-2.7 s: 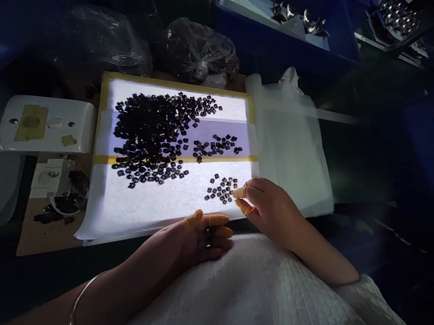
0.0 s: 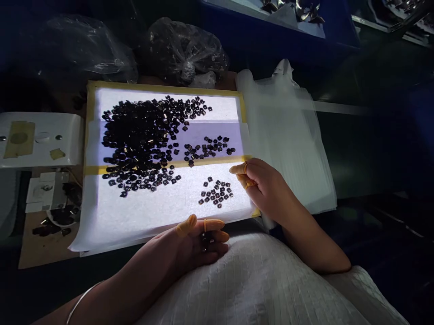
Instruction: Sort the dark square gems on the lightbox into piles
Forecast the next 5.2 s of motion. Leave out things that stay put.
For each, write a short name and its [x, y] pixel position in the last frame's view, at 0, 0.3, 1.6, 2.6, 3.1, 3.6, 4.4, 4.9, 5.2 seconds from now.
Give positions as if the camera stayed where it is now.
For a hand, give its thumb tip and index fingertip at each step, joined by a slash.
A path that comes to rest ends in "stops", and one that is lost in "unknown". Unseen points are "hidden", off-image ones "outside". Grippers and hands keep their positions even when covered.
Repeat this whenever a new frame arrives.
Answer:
small batch of dark square gems: [208, 149] [208, 149] [208, 149] [208, 149] [208, 149] [193, 153] [213, 193] [222, 191] [223, 190]
right hand: [247, 179]/[231, 176] [246, 180]/[230, 176] [243, 183]/[239, 185] unknown

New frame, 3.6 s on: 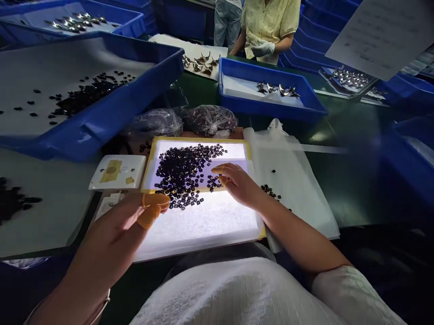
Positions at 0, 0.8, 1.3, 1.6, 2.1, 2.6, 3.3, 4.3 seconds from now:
small batch of dark square gems: [215, 181] [228, 213] [234, 212] [235, 211] [221, 210] stops
left hand: [151, 210]/[161, 202] [213, 220]/[221, 214] [226, 213]/[229, 213] [224, 212]/[227, 209] [214, 231]/[217, 229] [205, 214]/[211, 204] [209, 212]/[215, 211] [203, 219]/[204, 221]
right hand: [224, 177]/[210, 174] [238, 219]/[235, 216] [239, 214]/[238, 215] [243, 220]/[243, 218] [241, 221]/[241, 226] [242, 208]/[238, 214] [232, 210]/[227, 214] [241, 201]/[238, 206]

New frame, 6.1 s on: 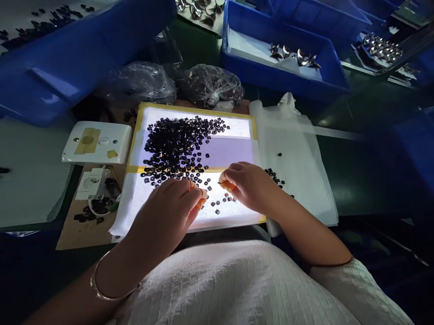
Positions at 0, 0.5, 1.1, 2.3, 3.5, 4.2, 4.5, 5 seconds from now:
small batch of dark square gems: [219, 197] [212, 201] [221, 195] [222, 197] [225, 195] [227, 195] stops
left hand: [196, 199]/[200, 200] [190, 199]/[194, 190] [197, 198]/[198, 202] [213, 211]/[213, 187] [211, 207]/[212, 189] [218, 204]/[218, 185] [219, 201]/[219, 184] [212, 205]/[215, 185]
right hand: [228, 185]/[224, 189] [211, 183]/[206, 188] [234, 180]/[227, 186] [239, 188]/[234, 192] [236, 186]/[233, 191] [240, 180]/[235, 185] [251, 179]/[233, 174] [246, 198]/[236, 184]

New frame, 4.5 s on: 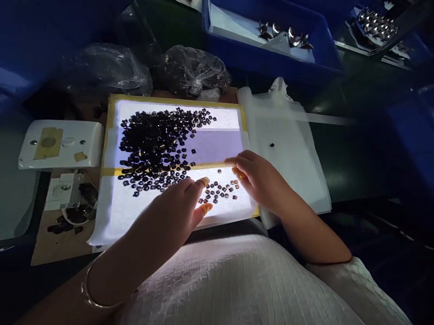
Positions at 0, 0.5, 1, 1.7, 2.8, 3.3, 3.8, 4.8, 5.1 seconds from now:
left hand: [207, 200]/[208, 181] [201, 205]/[203, 183] [204, 204]/[206, 188] [192, 212]/[195, 196] [194, 208]/[197, 219] outside unknown
right hand: [242, 173]/[222, 170] [237, 194]/[226, 180] [230, 202]/[220, 189] [247, 196]/[236, 182] stops

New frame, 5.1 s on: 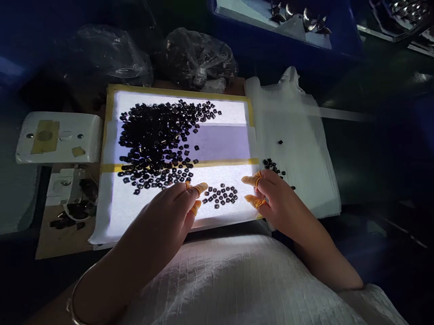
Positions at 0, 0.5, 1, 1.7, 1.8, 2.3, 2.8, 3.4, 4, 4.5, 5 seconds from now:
left hand: [195, 203]/[204, 188] [196, 203]/[205, 188] [204, 235]/[209, 250] [203, 220]/[221, 234] [203, 218]/[222, 233] [201, 218]/[221, 230] [204, 215]/[221, 225] [202, 212]/[220, 222] stops
right hand: [251, 196]/[240, 180] [248, 196]/[239, 191] [228, 208]/[223, 214] [224, 217]/[224, 225] [221, 224]/[223, 232] [220, 209]/[221, 215] [219, 189]/[219, 195] [225, 207]/[217, 203] [252, 191]/[234, 186] [251, 190]/[232, 188] [241, 189]/[230, 188]

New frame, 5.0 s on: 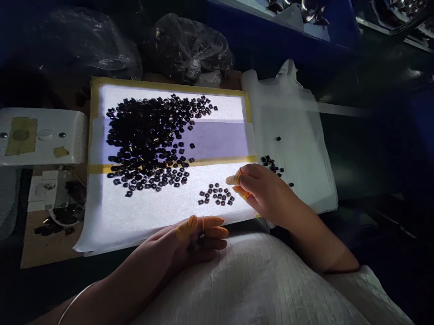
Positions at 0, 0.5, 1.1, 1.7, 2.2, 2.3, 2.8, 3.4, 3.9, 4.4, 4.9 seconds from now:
left hand: [199, 213]/[218, 222] [198, 213]/[219, 221] [198, 212]/[219, 221] [199, 215]/[220, 224] [199, 216]/[220, 225] [199, 216]/[220, 226] [198, 219]/[218, 229] [200, 218]/[219, 227] [199, 214]/[219, 226] [198, 213]/[217, 228] [197, 215]/[210, 239]
right hand: [239, 187]/[228, 186] [239, 189]/[232, 197] [236, 188]/[234, 196] [237, 202]/[238, 205] [231, 183]/[227, 193] [230, 183]/[225, 192] [205, 197]/[195, 207] [249, 176]/[227, 181] [249, 175]/[227, 180] [245, 179]/[224, 181] [223, 203]/[220, 205]

